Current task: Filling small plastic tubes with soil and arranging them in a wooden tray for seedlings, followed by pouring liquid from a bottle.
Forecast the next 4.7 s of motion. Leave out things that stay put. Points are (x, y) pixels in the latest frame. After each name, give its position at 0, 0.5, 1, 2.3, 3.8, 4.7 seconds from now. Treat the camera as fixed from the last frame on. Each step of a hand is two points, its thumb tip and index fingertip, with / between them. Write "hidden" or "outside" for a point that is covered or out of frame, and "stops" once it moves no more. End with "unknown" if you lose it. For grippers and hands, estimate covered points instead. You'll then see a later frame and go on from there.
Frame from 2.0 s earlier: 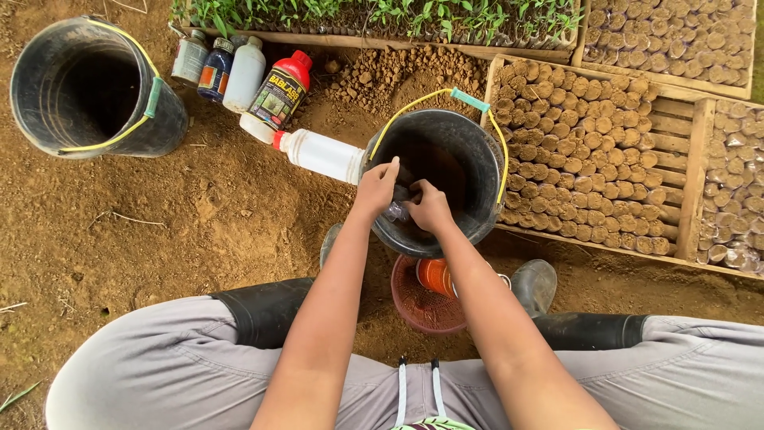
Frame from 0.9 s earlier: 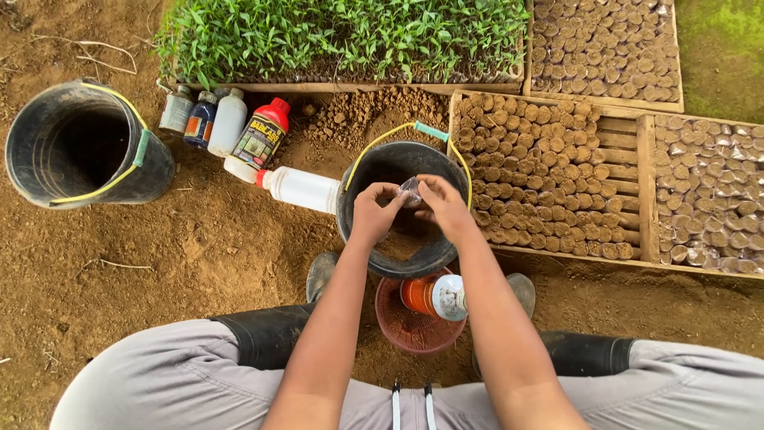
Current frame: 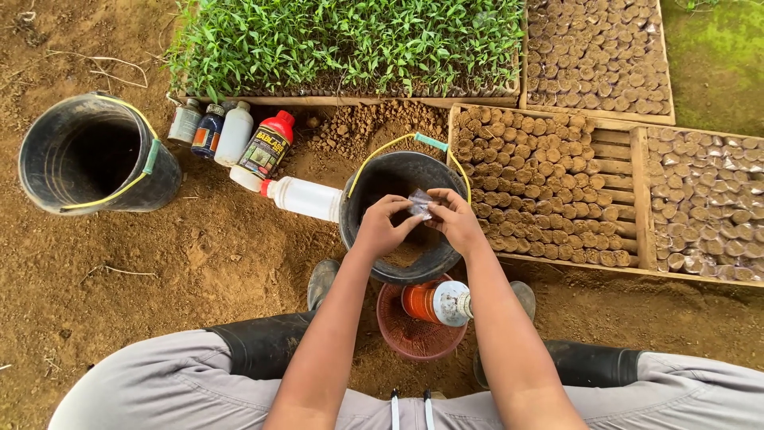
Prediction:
small clear plastic tube: (420, 205) (423, 210) (420, 213) (390, 209) (407, 213) (395, 212)
left hand: (417, 220)/(411, 207) (425, 238)/(418, 213) (427, 241)/(420, 223) (395, 242)/(388, 221) (408, 245)/(408, 226) (387, 243)/(397, 223)
right hand: (429, 206)/(428, 192) (432, 204)/(431, 193) (427, 209)/(424, 199) (389, 261)/(397, 245) (421, 226)/(405, 217) (396, 255)/(397, 249)

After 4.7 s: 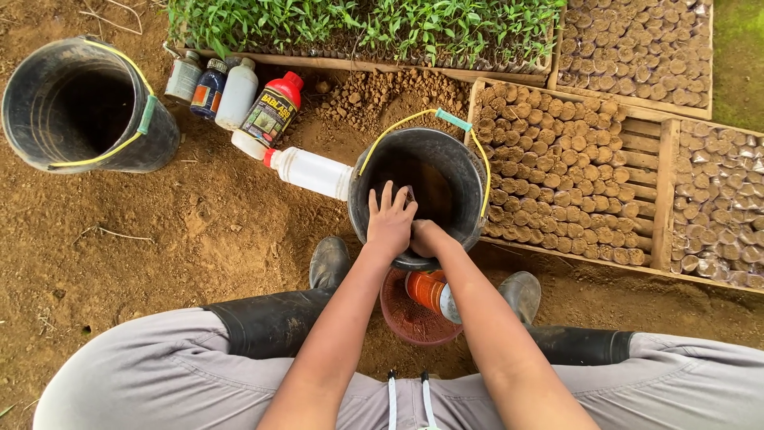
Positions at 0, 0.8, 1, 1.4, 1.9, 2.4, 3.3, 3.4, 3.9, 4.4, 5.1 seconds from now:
small clear plastic tube: (409, 196) (420, 199) (420, 200) (419, 201) (413, 198) (412, 195) (429, 194) (430, 193) (437, 195) (415, 189) (421, 195)
left hand: (398, 228)/(410, 208) (409, 226)/(417, 213) (409, 224)/(416, 212) (410, 224)/(417, 212) (401, 226)/(413, 206) (400, 227)/(413, 206) (417, 224)/(427, 204) (420, 221)/(429, 201) (425, 216)/(432, 180) (422, 198)/(419, 171) (427, 201)/(427, 184)
right hand: (405, 240)/(405, 234) (426, 203)/(421, 192) (433, 202)/(422, 192) (432, 210)/(418, 200) (432, 209)/(419, 198) (411, 241)/(408, 238) (435, 188)/(428, 183) (438, 186)/(430, 182) (441, 188)/(438, 181) (431, 190)/(431, 188) (425, 189)/(420, 190)

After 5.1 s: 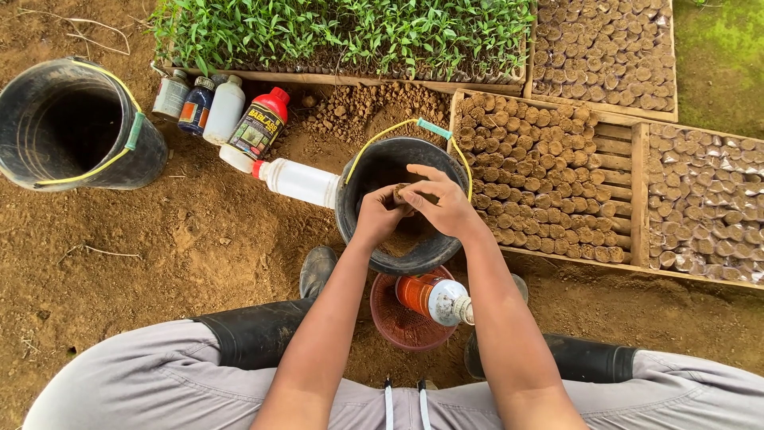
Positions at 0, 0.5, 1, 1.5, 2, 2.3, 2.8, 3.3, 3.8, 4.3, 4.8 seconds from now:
right hand: (406, 191)/(402, 193) (413, 182)/(408, 193) (429, 178)/(422, 188) (383, 246)/(391, 240) (400, 243)/(399, 238) (434, 187)/(429, 182) (422, 192)/(410, 188) (420, 195)/(412, 196) (423, 195)/(416, 193) (423, 171)/(424, 188) (413, 191)/(413, 187)

